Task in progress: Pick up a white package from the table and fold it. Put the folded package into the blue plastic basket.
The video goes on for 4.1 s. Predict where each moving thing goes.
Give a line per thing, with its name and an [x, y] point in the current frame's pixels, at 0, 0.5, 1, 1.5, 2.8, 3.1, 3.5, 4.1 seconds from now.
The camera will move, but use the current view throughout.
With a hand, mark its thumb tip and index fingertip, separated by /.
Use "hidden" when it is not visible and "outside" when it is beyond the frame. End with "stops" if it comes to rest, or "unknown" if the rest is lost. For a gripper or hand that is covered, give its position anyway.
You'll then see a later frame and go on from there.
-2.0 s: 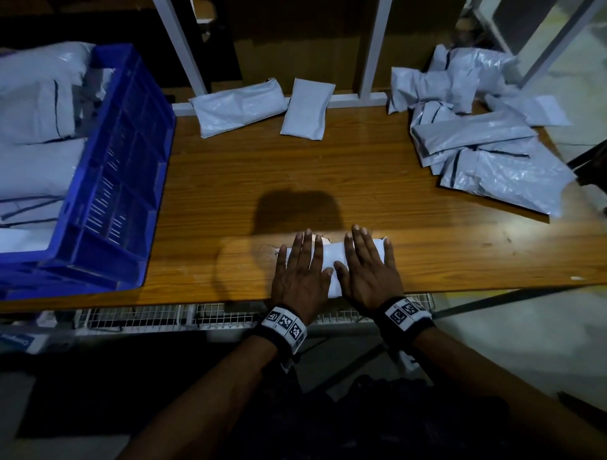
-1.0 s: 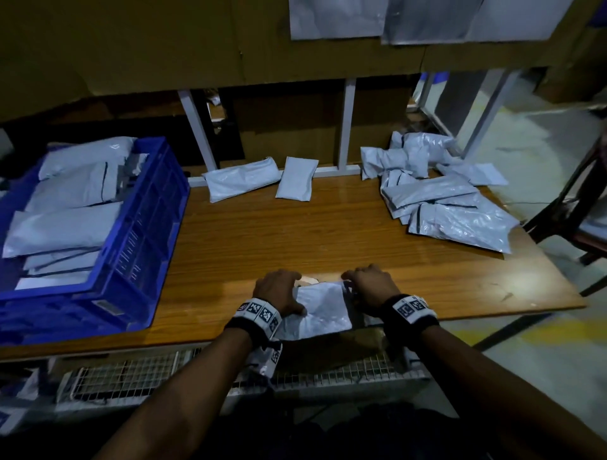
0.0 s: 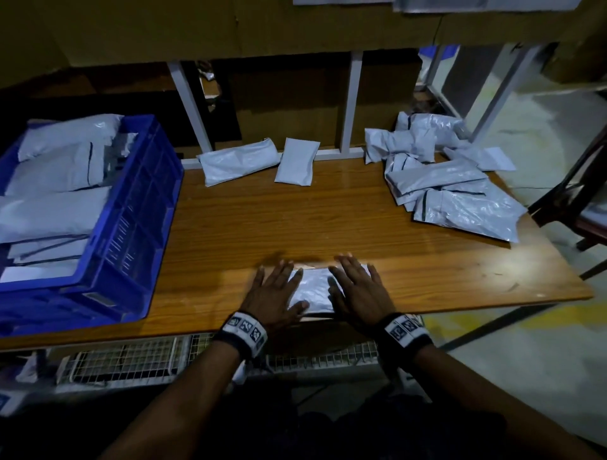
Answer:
white package with black stripe: [318, 288] [320, 281] [320, 279] [279, 283] [26, 265] [42, 271] [37, 268] [27, 271]
left hand: [308, 299]/[300, 267] [315, 285]/[311, 261] [317, 283]/[313, 257] [283, 284]/[273, 286] outside stops
right hand: [334, 287]/[333, 268] [323, 284]/[331, 260] [323, 282]/[329, 258] [313, 288]/[319, 271] [49, 245]/[59, 240] [68, 244]/[84, 235] [70, 248]/[74, 241] [12, 246]/[41, 243]

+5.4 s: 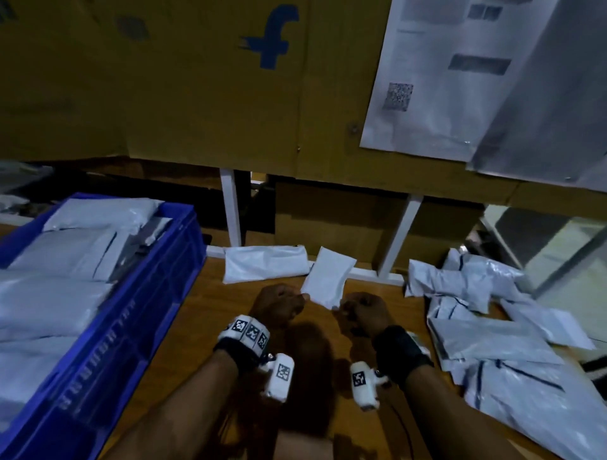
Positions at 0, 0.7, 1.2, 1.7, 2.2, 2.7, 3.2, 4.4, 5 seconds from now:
small white package: [328, 277] [340, 295] [350, 454] outside outside outside outside outside [1, 359]
left hand: [314, 294]/[302, 305] [327, 307]/[323, 299] [328, 438]/[324, 439] outside outside/[325, 420] outside/[327, 429] outside/[325, 427] outside/[253, 450] outside
right hand: [347, 306]/[346, 311] [342, 299]/[353, 314] outside outside outside/[347, 441] outside/[349, 443] outside/[351, 444] outside [41, 352]/[79, 327]

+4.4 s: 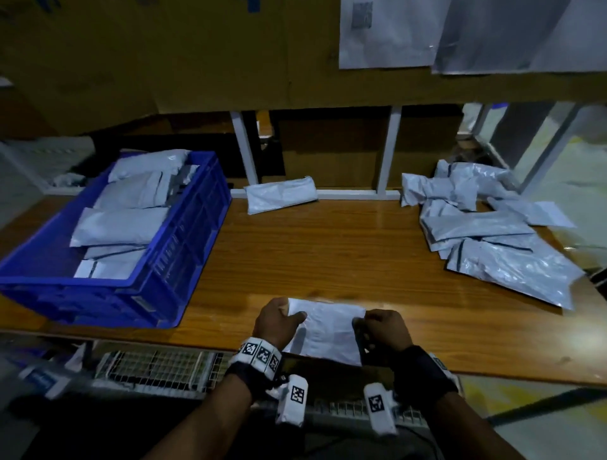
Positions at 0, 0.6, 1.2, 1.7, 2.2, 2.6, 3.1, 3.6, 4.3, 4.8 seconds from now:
small white package: [325, 330] [127, 236] [106, 270] [105, 274] [109, 269] stops
glossy white package with black stripe: [515, 269] [515, 269] [515, 269] [515, 269] [515, 269] [515, 269] [515, 269] [505, 269] [422, 311] [375, 328]
left hand: [302, 312]/[286, 303] [31, 232]/[29, 219] [10, 230]/[18, 226] [11, 227]/[16, 224] [7, 224]/[13, 223] [135, 241]/[139, 238] [385, 282]/[381, 279] [475, 252]/[455, 249] [395, 318]/[381, 305] [349, 329]/[337, 309]
right hand: [354, 326]/[364, 336] [142, 221]/[159, 211] [111, 252]/[119, 245] [118, 249]/[128, 249] [114, 228]/[117, 232] [196, 229]/[206, 235] [445, 288]/[447, 299] [542, 274]/[554, 281] [486, 324]/[494, 315] [418, 325]/[423, 314]

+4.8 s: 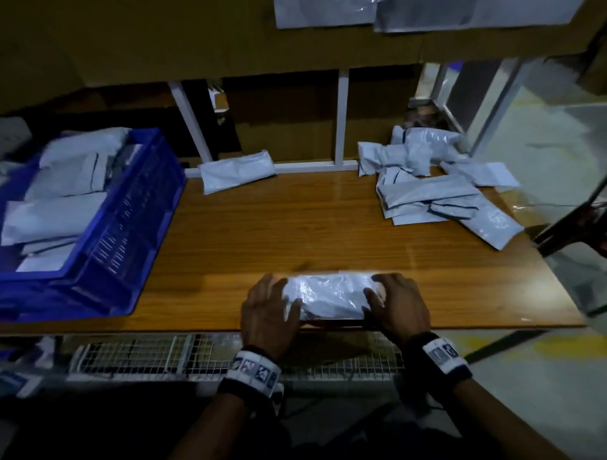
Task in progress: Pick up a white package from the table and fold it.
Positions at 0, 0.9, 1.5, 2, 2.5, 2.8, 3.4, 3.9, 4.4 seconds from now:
glossy white package with black stripe: [332, 296] [337, 306] [336, 307] [336, 308] [336, 309] [335, 309] [329, 300] [334, 262] [331, 298]
left hand: [298, 299]/[288, 281] [322, 297]/[314, 275] [322, 297]/[316, 273] [321, 297]/[316, 274] [322, 298]/[315, 275] [321, 299]/[315, 276] [313, 296]/[308, 270] [290, 274]/[296, 265] [309, 296]/[309, 279]
right hand: [365, 289]/[372, 278] [328, 293]/[335, 271] [328, 293]/[335, 272] [327, 293]/[335, 273] [328, 294]/[334, 272] [328, 294]/[330, 274] [335, 286]/[339, 266] [360, 278]/[356, 266] [335, 294]/[340, 277]

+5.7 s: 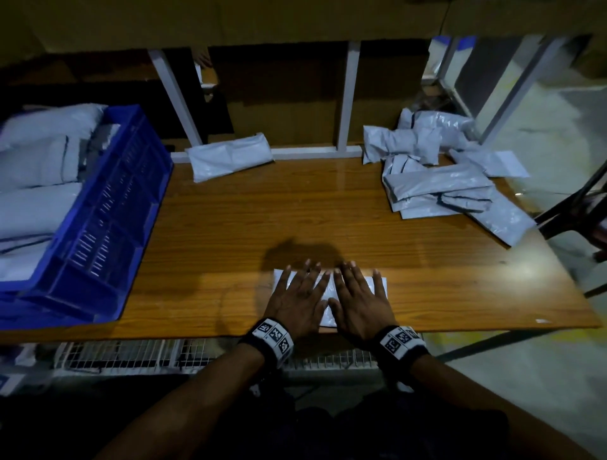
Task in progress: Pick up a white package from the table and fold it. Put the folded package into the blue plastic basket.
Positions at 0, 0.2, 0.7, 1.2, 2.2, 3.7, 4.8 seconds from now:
glossy white package with black stripe: [329, 297] [326, 302] [317, 328] [155, 330] outside outside outside
wide white package: [36, 211] [36, 211] [36, 211] [36, 211] [36, 211] [36, 211] [22, 227]
left hand: [326, 301]/[324, 271] [320, 309]/[307, 272] [269, 334]/[278, 319] [56, 315]/[50, 301] outside outside outside
right hand: [332, 298]/[338, 269] [335, 309]/[344, 272] [356, 325]/[344, 307] [217, 310]/[210, 293] outside/[28, 237] [15, 212]/[28, 211] [20, 209]/[26, 198]

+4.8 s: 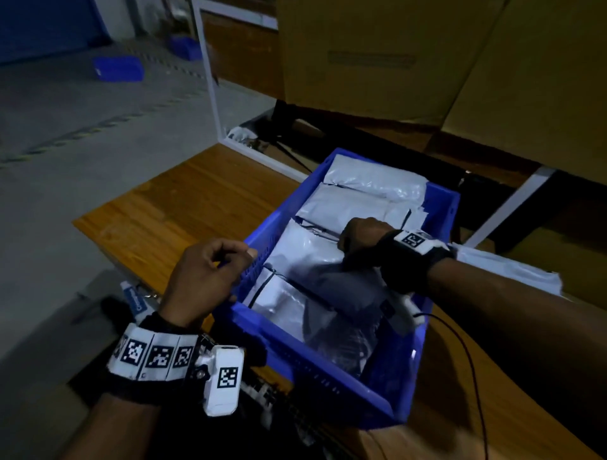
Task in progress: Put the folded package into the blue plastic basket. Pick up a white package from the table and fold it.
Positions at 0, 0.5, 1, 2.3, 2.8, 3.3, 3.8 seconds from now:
long white package: [507, 268] [507, 268] [507, 268] [505, 276] [521, 299] outside outside
wide white package: [322, 270] [303, 304] [306, 315] [327, 321] stops
left hand: [251, 249]/[249, 250] [247, 246]/[244, 248] [250, 249]/[247, 251] [494, 269]/[463, 270] [523, 295]/[480, 280] outside outside
right hand: [342, 261]/[344, 248] [322, 300]/[329, 289] [317, 269]/[317, 266] [576, 302]/[584, 308] outside outside outside

